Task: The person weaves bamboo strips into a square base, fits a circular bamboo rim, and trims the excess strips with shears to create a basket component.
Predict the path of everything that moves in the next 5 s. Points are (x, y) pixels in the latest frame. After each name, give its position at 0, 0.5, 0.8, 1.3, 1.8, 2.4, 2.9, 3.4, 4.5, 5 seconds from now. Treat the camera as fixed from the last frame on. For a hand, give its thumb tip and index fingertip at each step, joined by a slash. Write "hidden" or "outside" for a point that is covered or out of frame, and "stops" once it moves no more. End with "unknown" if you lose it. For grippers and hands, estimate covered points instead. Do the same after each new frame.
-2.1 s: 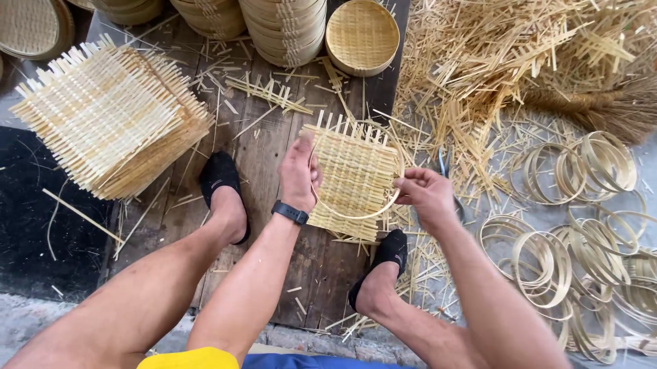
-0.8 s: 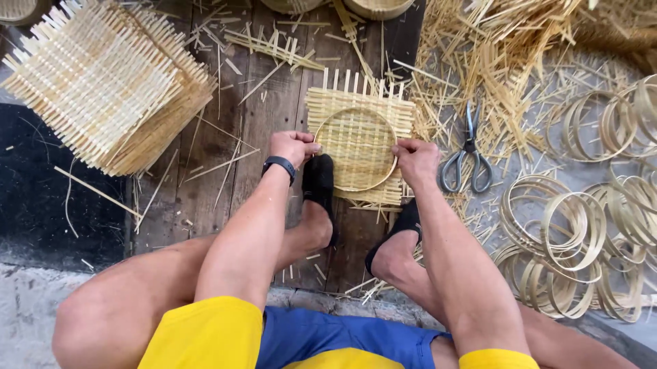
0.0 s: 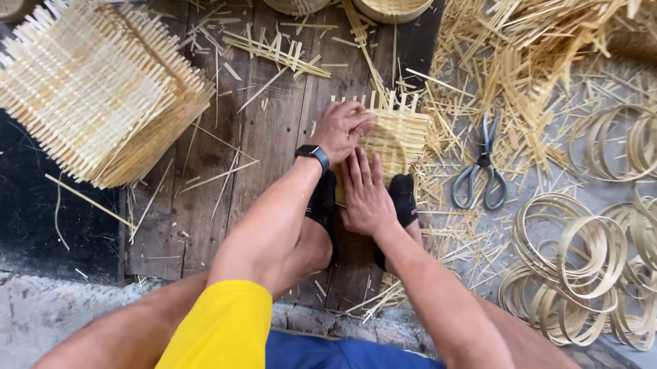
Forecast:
square woven bamboo mat: (380, 147) (364, 161) (362, 166) (403, 154) hidden hidden hidden hidden hidden hidden
thin bamboo hoop: (368, 159) (359, 173) (359, 175) (380, 151) (370, 162) (359, 163) (356, 165) (364, 165) (360, 167) (362, 171)
dark round wooden mold: hidden hidden hidden (372, 156) (371, 161) (361, 163) (359, 165) (367, 165) (362, 168) (363, 171)
large metal shears: (483, 166) (483, 166) (483, 166) (483, 166) (465, 177) (458, 193) (411, 187) (410, 164) stops
left hand: (371, 127)/(373, 118) (366, 134)/(363, 134) (364, 127)/(354, 139) (376, 164)/(371, 152) (397, 176)/(370, 129) (370, 193)/(370, 139) (375, 189)/(372, 143) (368, 196)/(386, 156) (370, 200)/(372, 147) (377, 192)/(344, 143)
right hand: (341, 211)/(346, 161) (357, 177)/(364, 142) (378, 129)/(377, 140) (521, 195)/(523, 197) (447, 204)/(465, 198) (427, 203)/(426, 205) (406, 205)/(436, 197) (413, 176)/(436, 168) (421, 177)/(436, 171) (410, 179)/(434, 162)

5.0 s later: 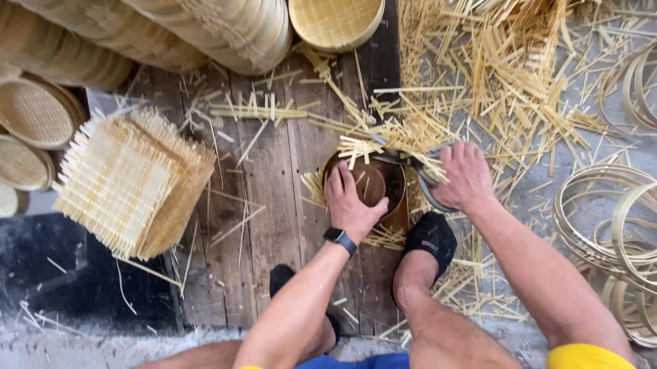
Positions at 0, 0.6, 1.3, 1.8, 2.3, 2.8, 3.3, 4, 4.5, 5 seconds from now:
thin bamboo hoop: (364, 186) (363, 185) (365, 180) (364, 183) (362, 185) (364, 191) (370, 187) (378, 196) (374, 198) (372, 201)
dark round wooden mold: (365, 184) (364, 184) (366, 180) (364, 184) (362, 186) (364, 193) (366, 188) (376, 197) stops
large metal shears: (416, 164) (427, 170) (421, 173) (425, 166) (431, 165) (471, 156) (499, 181) (494, 159) stops
left hand: (385, 202)/(339, 163) (371, 206)/(356, 153) (381, 200)/(363, 149) (377, 206)/(381, 156) (354, 218)/(390, 182) (356, 225)/(393, 197) (380, 208)/(365, 157) (394, 158)/(386, 154) (340, 178)/(334, 184) (332, 192)/(337, 188)
right hand: (426, 180)/(449, 155) (446, 174)/(456, 162) (424, 177)/(444, 141) (447, 177)/(454, 159) (456, 177)/(463, 174) (465, 160)/(483, 164) (489, 191)/(500, 193) (413, 193)/(411, 192) (411, 203)/(410, 202) (417, 206)/(411, 205)

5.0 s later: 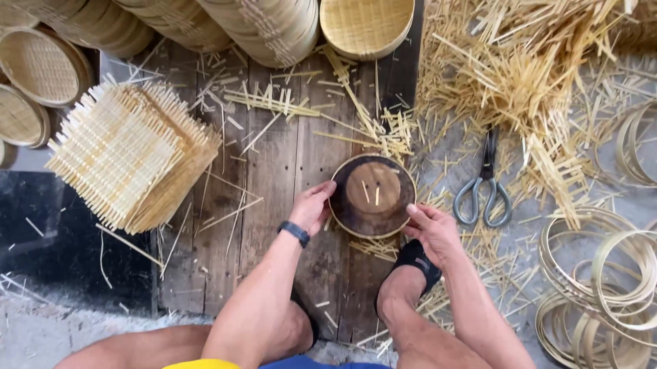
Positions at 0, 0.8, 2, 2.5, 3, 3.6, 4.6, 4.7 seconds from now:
thin bamboo hoop: (372, 196) (359, 185) outside outside stops
dark round wooden mold: (372, 194) (367, 184) (477, 238) (446, 199) (392, 169) (383, 169) hidden hidden
square woven bamboo mat: (115, 154) (115, 154) (115, 154) (115, 154) (103, 136) (138, 141) (381, 178) (381, 175)
left hand: (331, 184)/(336, 181) (329, 179)/(340, 189) (361, 48)/(376, 38) (375, 53)/(373, 24) (155, 179)/(126, 158) (207, 187)/(170, 148) (352, 229)/(370, 204) (347, 186)/(324, 153)
right hand: (412, 208)/(406, 206) (358, 206)/(399, 163) (515, 257)/(492, 237) (461, 218)/(448, 204) (434, 182)/(416, 184) (410, 200)/(405, 201) (415, 185)/(418, 173) (413, 186)/(417, 175)

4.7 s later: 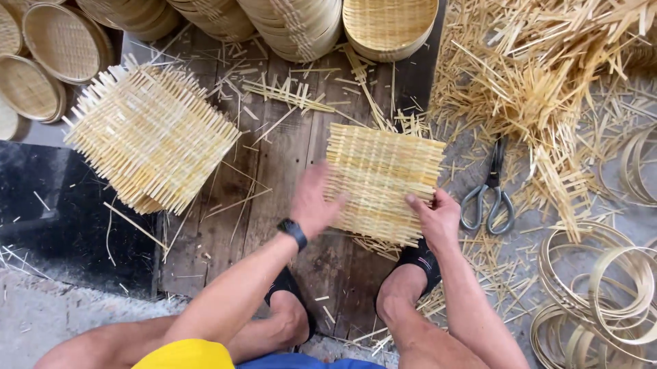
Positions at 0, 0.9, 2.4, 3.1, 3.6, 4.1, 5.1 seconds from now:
square woven bamboo mat: (382, 184) (396, 180) stops
thin bamboo hoop: hidden outside (475, 291) (418, 193) (405, 200) (398, 177) (400, 184)
left hand: (346, 195)/(327, 161) (335, 165)/(315, 144) (441, 139)/(419, 200) (371, 133)/(373, 155) (373, 137)/(372, 153) (360, 153)/(358, 147) (360, 171)/(354, 164)
right hand: (408, 200)/(413, 189) (620, 315)/(628, 316) (449, 206)/(459, 210) (491, 147)/(471, 173) (471, 150)/(451, 181) (443, 178)/(449, 174) (443, 187)/(453, 183)

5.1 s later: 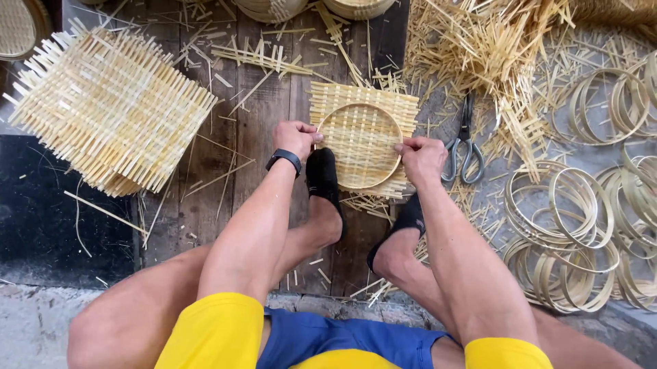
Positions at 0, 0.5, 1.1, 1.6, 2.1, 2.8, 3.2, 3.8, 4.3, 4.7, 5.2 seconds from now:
dark round wooden mold: hidden hidden hidden hidden (365, 117) (344, 145) (353, 147) (347, 150) (348, 156) stops
large metal shears: (464, 141) (464, 141) (464, 141) (464, 141) (464, 141) (438, 166) (443, 163) (394, 160) (401, 160) stops
square woven bamboo mat: (361, 138) (361, 138) (366, 106) (354, 125) (413, 80) hidden hidden hidden hidden hidden hidden
thin bamboo hoop: (358, 146) (355, 147) (360, 142) (351, 158) (370, 112) (343, 146) (352, 148) (346, 151) stops
left hand: (320, 135)/(313, 129) (313, 136)/(310, 132) (353, 106)/(359, 103) (355, 110)/(352, 112) (367, 123)/(359, 103) (355, 155)/(337, 112) (371, 173)/(363, 123) (367, 171)/(359, 128) (358, 181)/(371, 144) (365, 178)/(358, 126) (357, 184)/(361, 132)
right hand: (398, 145)/(406, 141) (392, 151)/(398, 148) (330, 187)/(332, 146) (369, 113)/(370, 119) (509, 140)/(513, 149) (428, 196)/(433, 185) (412, 172)/(410, 180) (392, 175)/(415, 169) (412, 167)/(423, 163) (409, 167)/(421, 156) (415, 165)/(425, 162)

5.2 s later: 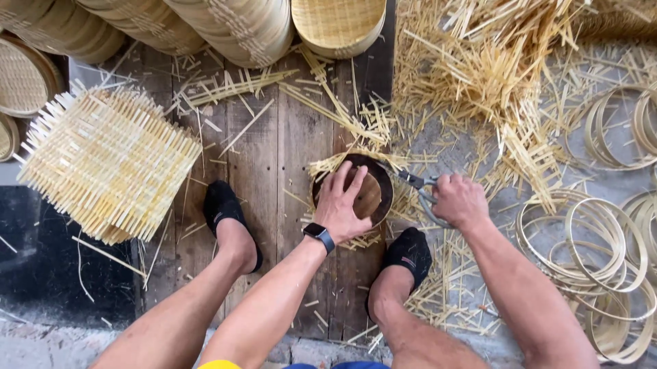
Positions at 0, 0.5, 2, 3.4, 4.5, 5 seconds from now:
dark round wooden mold: (354, 192) (351, 193) (356, 194) (353, 194) (358, 205) (358, 188)
large metal shears: (418, 183) (420, 187) (407, 178) (479, 171) (472, 174) (472, 174)
thin bamboo hoop: (353, 192) (350, 194) (355, 194) (353, 194) (358, 205) (358, 187)
left hand: (366, 220)/(365, 168) (374, 220)/(356, 165) (370, 213)/(367, 167) (347, 154)/(335, 138) (323, 203)/(319, 200) (336, 213)/(339, 213)
right hand: (435, 192)/(447, 187) (422, 197)/(447, 187) (423, 189)/(438, 178) (447, 198)/(471, 184) (393, 216)/(392, 217) (383, 212)/(380, 212)

